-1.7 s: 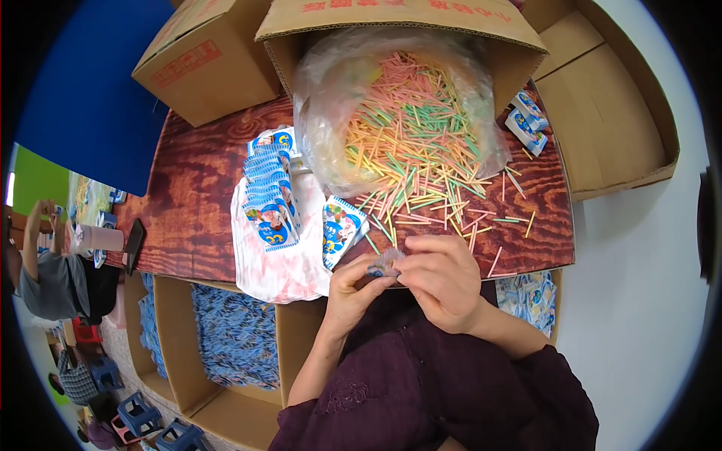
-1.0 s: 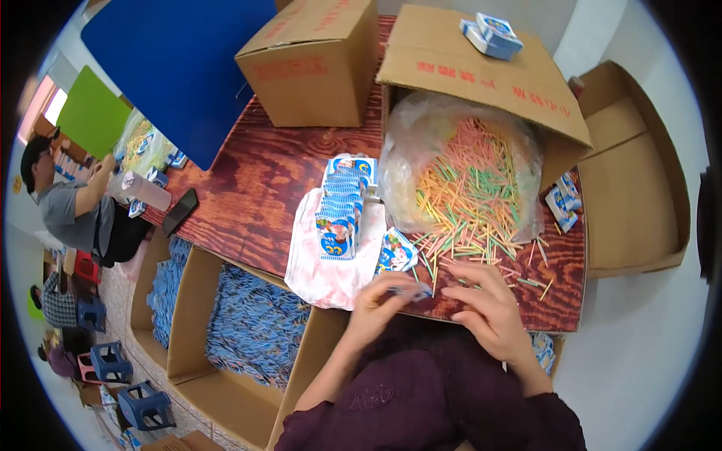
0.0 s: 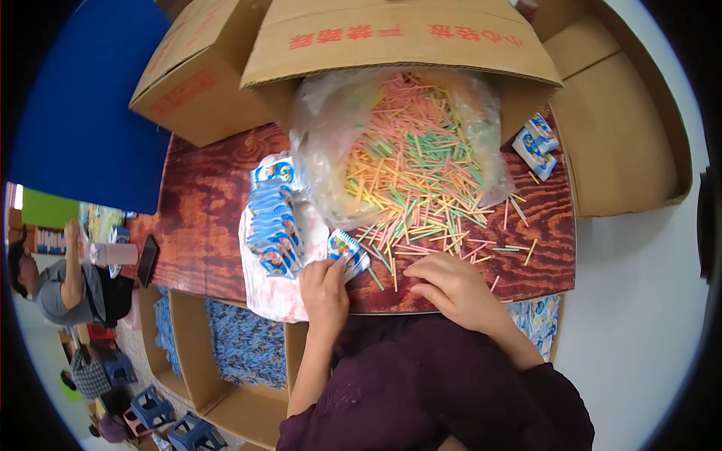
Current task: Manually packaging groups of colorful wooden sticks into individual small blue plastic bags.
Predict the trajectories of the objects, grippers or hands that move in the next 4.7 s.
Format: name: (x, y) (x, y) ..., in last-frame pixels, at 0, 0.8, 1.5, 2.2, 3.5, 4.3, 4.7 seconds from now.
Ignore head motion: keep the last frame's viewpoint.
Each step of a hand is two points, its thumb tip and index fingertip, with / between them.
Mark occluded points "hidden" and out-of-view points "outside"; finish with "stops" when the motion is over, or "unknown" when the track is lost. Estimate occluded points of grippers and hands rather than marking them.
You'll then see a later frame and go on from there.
small blue plastic bag: (347, 255) (379, 256) (376, 282) (378, 267) (359, 236) (371, 207) (373, 239)
bunch of colorful wooden sticks: hidden hidden hidden hidden (430, 171) (410, 221) (423, 214)
left hand: (346, 271)/(343, 263) (376, 283)/(362, 261) (373, 281)/(368, 273) (366, 272)/(359, 272) (352, 238)/(358, 240) (370, 217)/(381, 217) (366, 241)/(381, 241)
right hand: (416, 290)/(413, 274) (381, 261)/(381, 255) (378, 273)/(387, 264) (374, 130)/(377, 120) (423, 140)/(413, 147) (402, 229)/(398, 241) (401, 218)/(397, 218)

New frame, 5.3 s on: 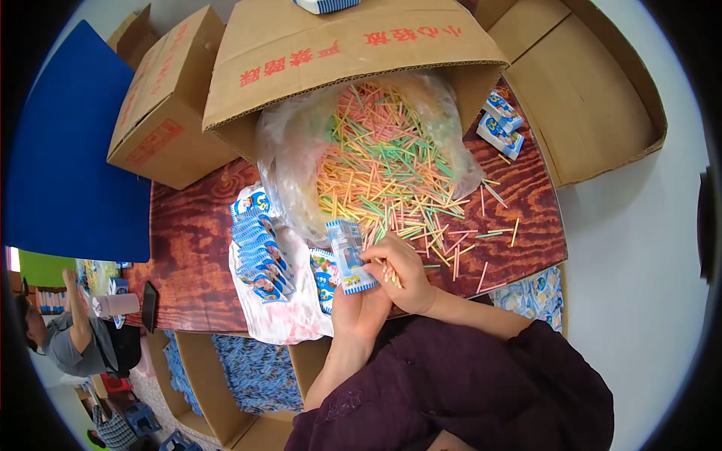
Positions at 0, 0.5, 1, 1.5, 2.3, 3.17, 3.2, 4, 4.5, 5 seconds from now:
small blue plastic bag: (351, 256) (318, 274) (315, 278) (338, 279) (350, 283) (380, 290) (382, 289) (389, 293) (373, 277) (356, 288)
bunch of colorful wooden sticks: (390, 274) (406, 263) (401, 282) (400, 279) (398, 274) (411, 250) (409, 249) (398, 259) (373, 268) hidden
left hand: (347, 262)/(362, 250) (316, 280)/(329, 273) (311, 284)/(325, 275) (332, 285)/(336, 279) (339, 287)/(342, 282) (363, 294)/(362, 288) (365, 293)/(365, 287) (375, 293)/(379, 287) (360, 286)/(363, 275) (359, 293)/(355, 278)
right hand: (368, 265)/(368, 257) (381, 267)/(384, 267) (380, 286)/(382, 283) (391, 238)/(394, 229) (375, 270)/(375, 266) (408, 202)/(386, 215) (407, 201)/(385, 215) (387, 221)/(369, 241) (382, 302)/(364, 239) (378, 292)/(347, 269)

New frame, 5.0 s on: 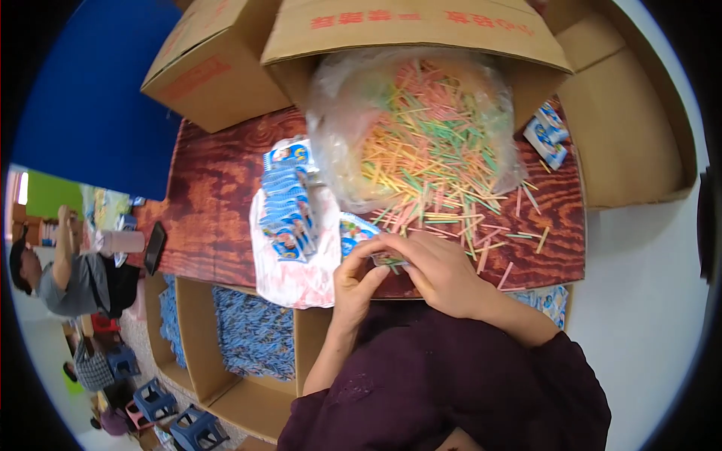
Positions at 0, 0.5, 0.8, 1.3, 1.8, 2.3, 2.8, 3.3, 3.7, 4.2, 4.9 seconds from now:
small blue plastic bag: (387, 259) (287, 252) stops
small blue plastic bag: (354, 233) (354, 233) (354, 233) (361, 238) (387, 245) (412, 259) (405, 250) (388, 240) (406, 243) (394, 249) (371, 252)
left hand: (385, 266)/(385, 249) (275, 249)/(275, 240) (313, 249)/(294, 236) (350, 250)/(351, 248) (379, 266)/(379, 257) (400, 262)/(393, 265) (380, 258)/(378, 254) (371, 248)/(370, 250) (393, 254)/(387, 253) (380, 252)/(376, 251) (361, 255)/(361, 257)
right hand: (409, 267)/(386, 236) (395, 283)/(378, 262) (411, 275)/(397, 256) (405, 284)/(395, 264) (394, 258)/(388, 253) (408, 250)/(423, 252) (439, 127)/(442, 126) (392, 224)/(394, 213) (408, 229)/(415, 223) (418, 206)/(419, 204) (432, 104)/(432, 93)

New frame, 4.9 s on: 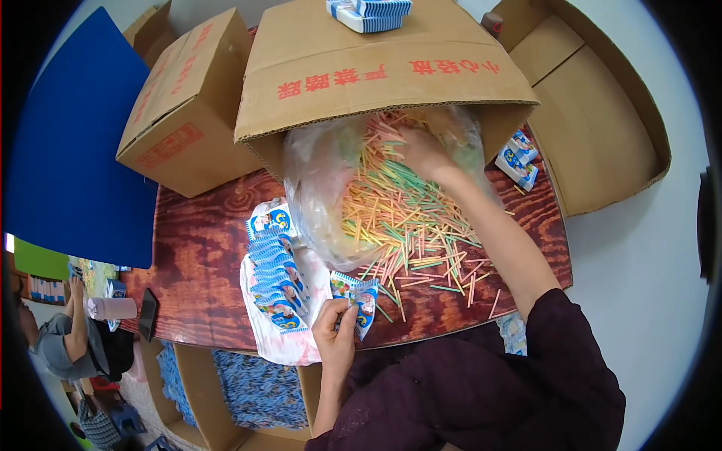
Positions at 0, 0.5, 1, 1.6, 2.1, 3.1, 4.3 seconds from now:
small blue plastic bag: (363, 306) (370, 307) (371, 305) (366, 284) (365, 275) (399, 251) (445, 317)
bunch of colorful wooden sticks: hidden (396, 124) (409, 173) (412, 200) (408, 223) (414, 298) (422, 296)
left hand: (354, 308)/(354, 310) (362, 311)/(359, 312) (361, 308)/(361, 310) (362, 290)/(361, 285) (359, 283)/(358, 278) (388, 256)/(392, 256) (419, 318)/(424, 312)
right hand: (402, 149)/(401, 137) (390, 134)/(390, 137) (402, 183)/(396, 185) (408, 207)/(393, 206) (402, 230)/(387, 233) (393, 288)/(384, 281) (401, 294)/(401, 288)

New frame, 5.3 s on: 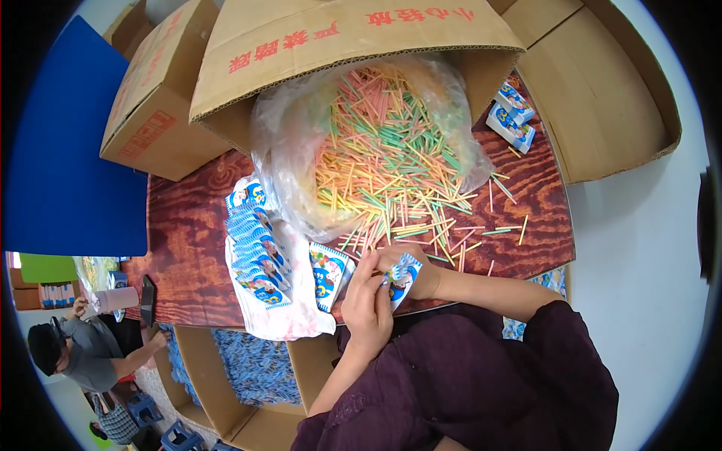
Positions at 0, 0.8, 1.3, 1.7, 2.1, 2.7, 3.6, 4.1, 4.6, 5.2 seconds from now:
small blue plastic bag: (402, 278) (344, 248) (356, 218) (325, 256) (328, 271) (420, 298) (388, 290) (391, 287) (389, 287) (393, 258)
bunch of colorful wooden sticks: hidden (384, 231) (392, 249) (407, 265) (403, 275) (403, 268) (402, 252) (396, 253) (390, 257) (387, 236)
left hand: (385, 283)/(383, 277) (340, 248)/(350, 233) (365, 227)/(375, 215) (315, 259)/(331, 243) (320, 277)/(327, 267) (398, 297)/(399, 292) (374, 287)/(374, 283) (380, 282)/(381, 280) (376, 283)/(379, 280) (380, 257)/(379, 256)
right hand: (376, 278)/(378, 267) (356, 231)/(358, 221) (362, 247)/(363, 242) (383, 264)/(383, 262) (382, 284)/(384, 274) (384, 275)/(381, 263) (394, 204)/(368, 219) (387, 214)/(366, 229) (376, 243)/(360, 251) (395, 211)/(379, 226)

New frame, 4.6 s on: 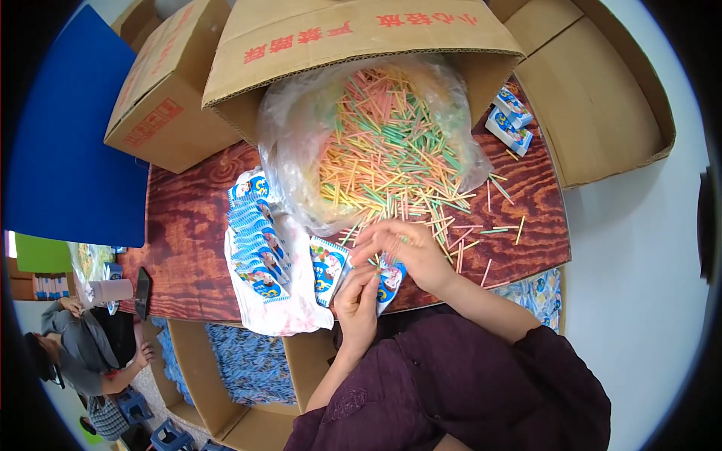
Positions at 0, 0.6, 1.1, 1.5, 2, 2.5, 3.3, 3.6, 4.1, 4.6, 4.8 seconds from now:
small blue plastic bag: (388, 283) (393, 252) (393, 248) (397, 255) (396, 260) (391, 256) (395, 260) (393, 278) (381, 288) (356, 278) (294, 313)
bunch of colorful wooden sticks: (391, 250) (388, 230) (399, 223) (402, 232) (398, 232) (392, 231) (396, 250) (392, 272) hidden hidden hidden
left hand: (376, 279)/(379, 275) (380, 252)/(380, 251) (380, 248)/(379, 241) (381, 255)/(381, 249) (381, 256)/(383, 249) (376, 254)/(376, 246) (381, 264)/(376, 249) (389, 280)/(397, 258) (381, 285)/(386, 262) (350, 282)/(347, 269) (276, 302)/(283, 294)
right hand: (378, 235)/(362, 244) (397, 206)/(381, 220) (419, 198)/(392, 212) (444, 157)/(423, 161) (386, 190)/(368, 203) (410, 233)/(396, 211) (411, 258)/(411, 241) (413, 280)/(399, 264) (394, 293)/(382, 270) (366, 281)/(360, 268) (372, 278)/(365, 261)

